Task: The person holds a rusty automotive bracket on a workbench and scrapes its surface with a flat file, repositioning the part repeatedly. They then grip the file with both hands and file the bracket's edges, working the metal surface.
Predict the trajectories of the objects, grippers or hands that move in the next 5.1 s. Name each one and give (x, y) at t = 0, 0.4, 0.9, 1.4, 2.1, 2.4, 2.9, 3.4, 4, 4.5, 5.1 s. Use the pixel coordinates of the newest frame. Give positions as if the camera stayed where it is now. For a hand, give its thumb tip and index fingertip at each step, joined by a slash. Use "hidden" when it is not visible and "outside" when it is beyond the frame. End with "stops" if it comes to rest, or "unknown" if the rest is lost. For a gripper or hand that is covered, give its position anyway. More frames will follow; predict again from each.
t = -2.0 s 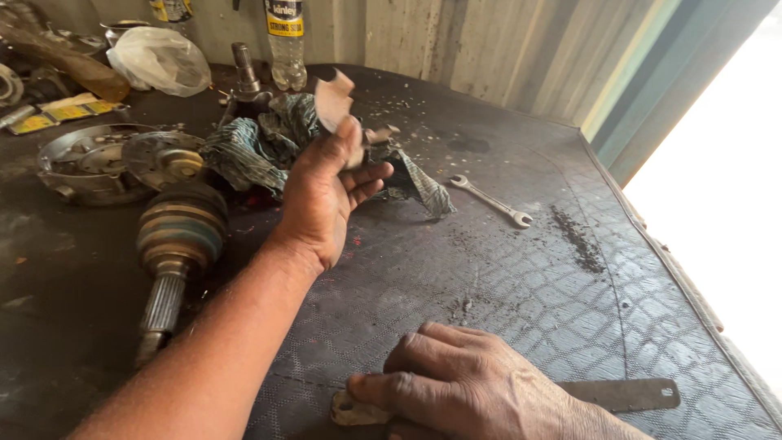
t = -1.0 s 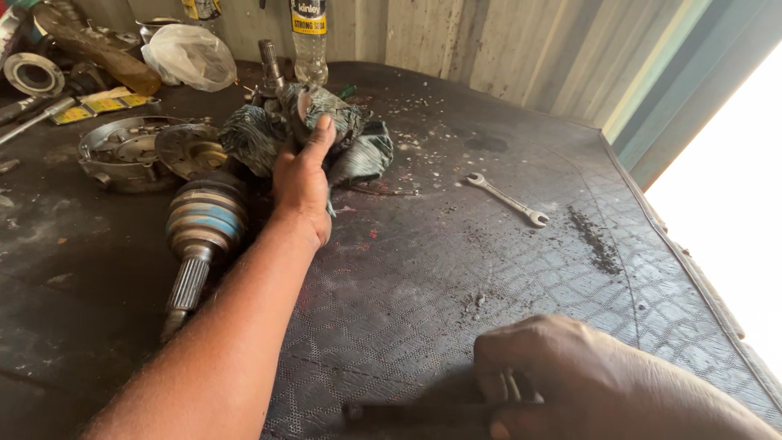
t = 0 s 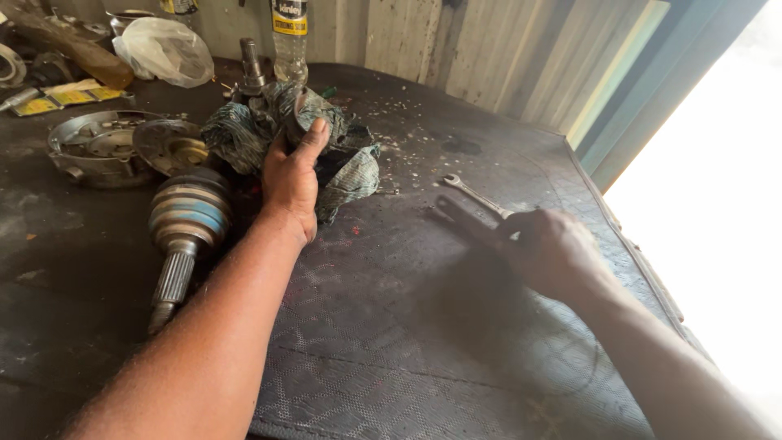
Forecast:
rusty curved metal bracket: (295, 114) (300, 114) (322, 106) (411, 153) (419, 188) (444, 221) (415, 225) (423, 232) stops
long flat metal file: (491, 235) (484, 224) (491, 224) (485, 222) (529, 232) (518, 228) (519, 222) (480, 224) (596, 316) (588, 308) (581, 299)
left hand: (324, 122)/(314, 112) (325, 123)/(313, 116) (349, 121)/(341, 108) (418, 166)/(422, 151) (428, 220)/(430, 177) (438, 272)/(441, 184) (407, 278)/(412, 179) (413, 281)/(428, 185) (412, 279)/(420, 193) stops
right hand: (496, 241)/(495, 235) (484, 235)/(480, 227) (501, 233)/(497, 223) (506, 237)/(480, 216) (545, 244)/(539, 238) (521, 227)/(513, 219) (552, 232)/(538, 233) (497, 230)/(494, 236) (456, 252)/(439, 237) (468, 248)/(447, 233) (467, 251)/(446, 235)

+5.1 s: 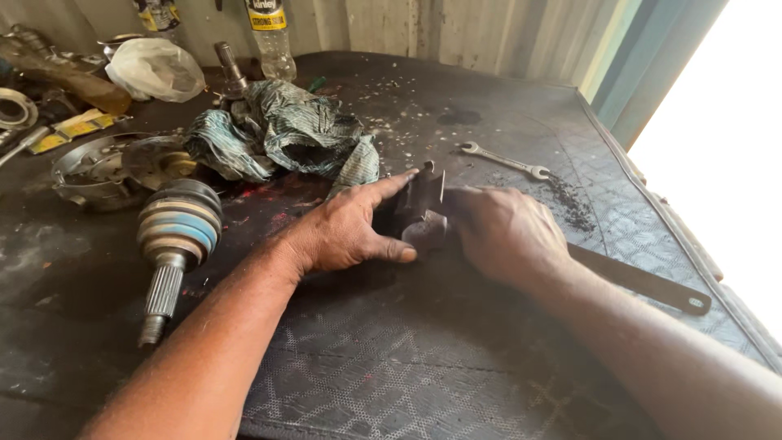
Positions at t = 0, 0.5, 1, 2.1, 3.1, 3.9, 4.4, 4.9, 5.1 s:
long flat metal file: (599, 264) (603, 274) (602, 269) (625, 302) (595, 292) (554, 182) (533, 125) (602, 242) (554, 278)
right hand: (469, 226)/(447, 213) (447, 231)/(423, 207) (467, 233)/(445, 216) (456, 237)/(434, 234) (448, 247)/(437, 231) unknown

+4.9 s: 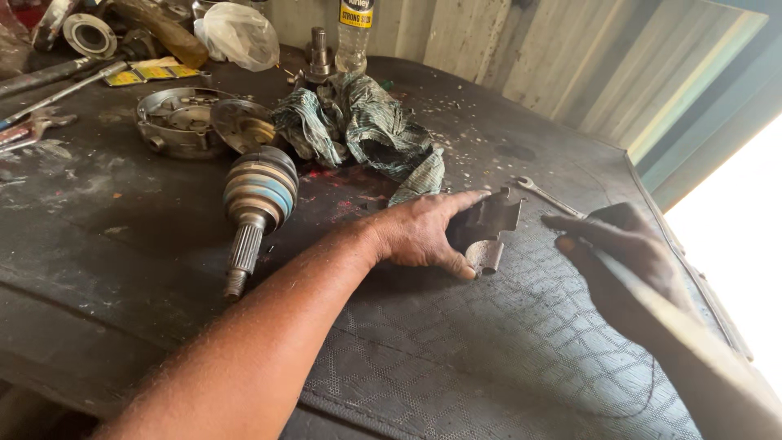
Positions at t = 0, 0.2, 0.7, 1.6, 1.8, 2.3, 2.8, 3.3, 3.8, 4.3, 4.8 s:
long flat metal file: (648, 299) (592, 323) (572, 333) (684, 346) (610, 219) (726, 369) (698, 352) (679, 360) (671, 377) (669, 383) (672, 356)
right hand: (563, 246)/(549, 225) (545, 270)/(531, 241) (564, 276)/(538, 265) (637, 257)/(619, 214) (610, 256)/(611, 257) (522, 289)/(507, 271) (513, 271)/(492, 260) (505, 270)/(488, 254) (504, 274)/(490, 263) (503, 263)/(490, 247) (509, 252)/(492, 240)

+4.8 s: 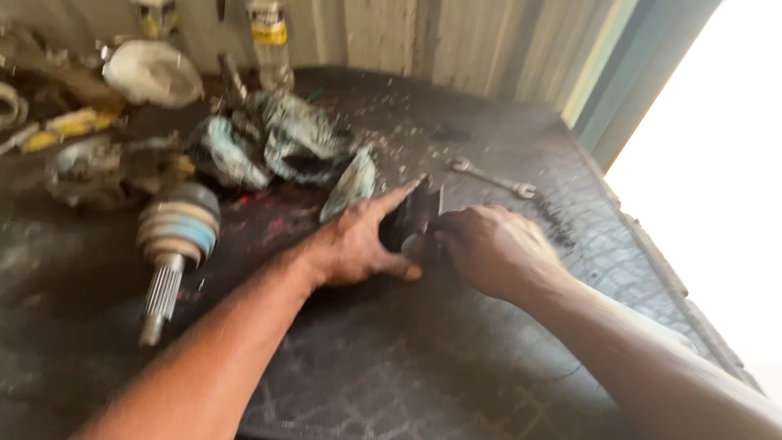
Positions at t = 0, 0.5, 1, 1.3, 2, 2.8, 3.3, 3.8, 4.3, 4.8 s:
long flat metal file: (611, 304) (600, 284) (604, 300) (608, 305) (579, 279) (579, 291) (576, 301) (573, 303) (584, 303) (589, 307)
right hand: (446, 236)/(432, 227) (449, 244)/(436, 242) (445, 244)/(427, 231) (445, 243)/(434, 233) (446, 231)/(458, 232) (441, 248)/(442, 245) (430, 257)/(439, 256) (432, 246)/(440, 247) (438, 256)/(440, 253) (430, 240)/(425, 232)

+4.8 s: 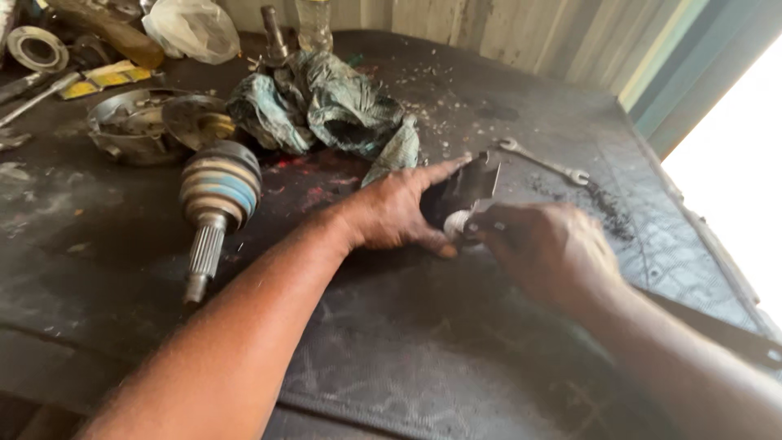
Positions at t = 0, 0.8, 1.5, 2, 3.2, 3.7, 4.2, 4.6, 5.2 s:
long flat metal file: (657, 304) (673, 313) (655, 308) (706, 317) (672, 336) (677, 294) (668, 308) (694, 279) (671, 291)
left hand: (449, 258)/(466, 156) (447, 255)/(465, 155) (447, 259)/(466, 156) (466, 186)/(465, 138) (474, 202)/(480, 165) (477, 212)/(477, 154) (475, 224)/(480, 148) stops
right hand: (478, 220)/(471, 212) (481, 220)/(475, 216) (475, 232)/(469, 222) (512, 214)/(506, 186) (492, 242)/(485, 232) (498, 234)/(488, 229) (478, 261)/(464, 240) (504, 247)/(484, 228) (500, 261)/(481, 244)

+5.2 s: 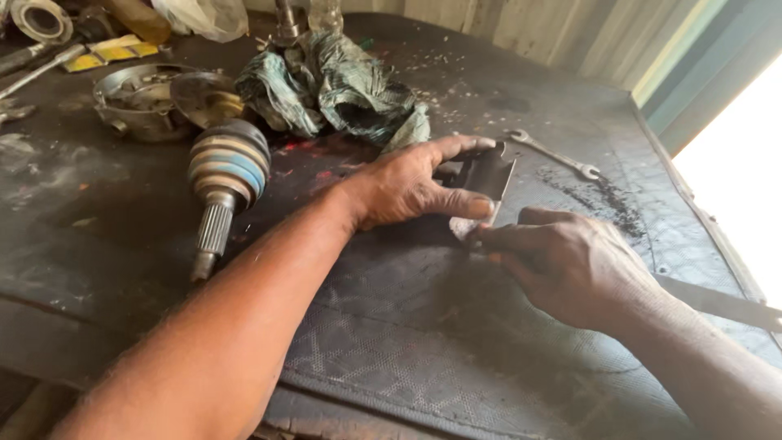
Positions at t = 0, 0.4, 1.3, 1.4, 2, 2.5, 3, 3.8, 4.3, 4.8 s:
long flat metal file: (676, 290) (683, 282) (655, 290) (678, 284) (718, 272) (720, 306) (766, 295) hidden hidden hidden
left hand: (484, 216)/(493, 143) (484, 219)/(492, 144) (483, 214)/(494, 145) (484, 213)/(491, 143) (487, 204)/(489, 144) (486, 208)/(486, 150) (485, 209)/(484, 151) stops
right hand: (505, 253)/(486, 236) (487, 252)/(470, 230) (484, 262)/(468, 242) (499, 255)/(484, 241) (520, 222)/(501, 189) (498, 235)/(488, 219) (510, 218)/(496, 216) (494, 217)/(480, 220) (497, 212)/(493, 211) (504, 212)/(495, 213)

